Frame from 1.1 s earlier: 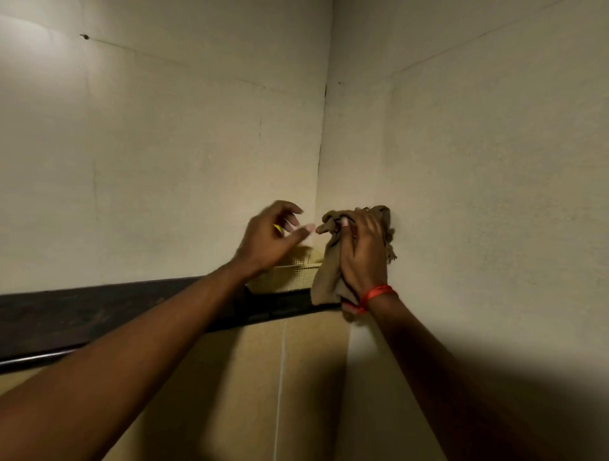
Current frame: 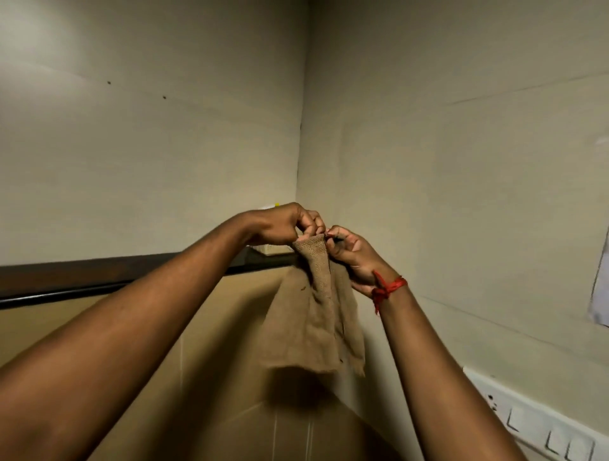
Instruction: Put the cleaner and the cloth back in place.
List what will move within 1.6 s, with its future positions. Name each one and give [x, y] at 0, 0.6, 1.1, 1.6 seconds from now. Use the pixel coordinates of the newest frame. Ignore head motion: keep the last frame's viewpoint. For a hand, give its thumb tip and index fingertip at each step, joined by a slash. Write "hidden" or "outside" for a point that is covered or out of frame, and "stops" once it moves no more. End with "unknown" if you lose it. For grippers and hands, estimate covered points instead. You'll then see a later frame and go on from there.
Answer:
brown cloth with red stripe: [312, 309] [325, 279] [318, 243] [305, 255]
left hand: [297, 255]/[303, 250] [319, 239]/[314, 236] [301, 215]/[300, 212] [304, 236]/[301, 233]
right hand: [324, 241]/[322, 241] [326, 246]/[330, 236] [309, 211]/[315, 209] [302, 224]/[302, 215]

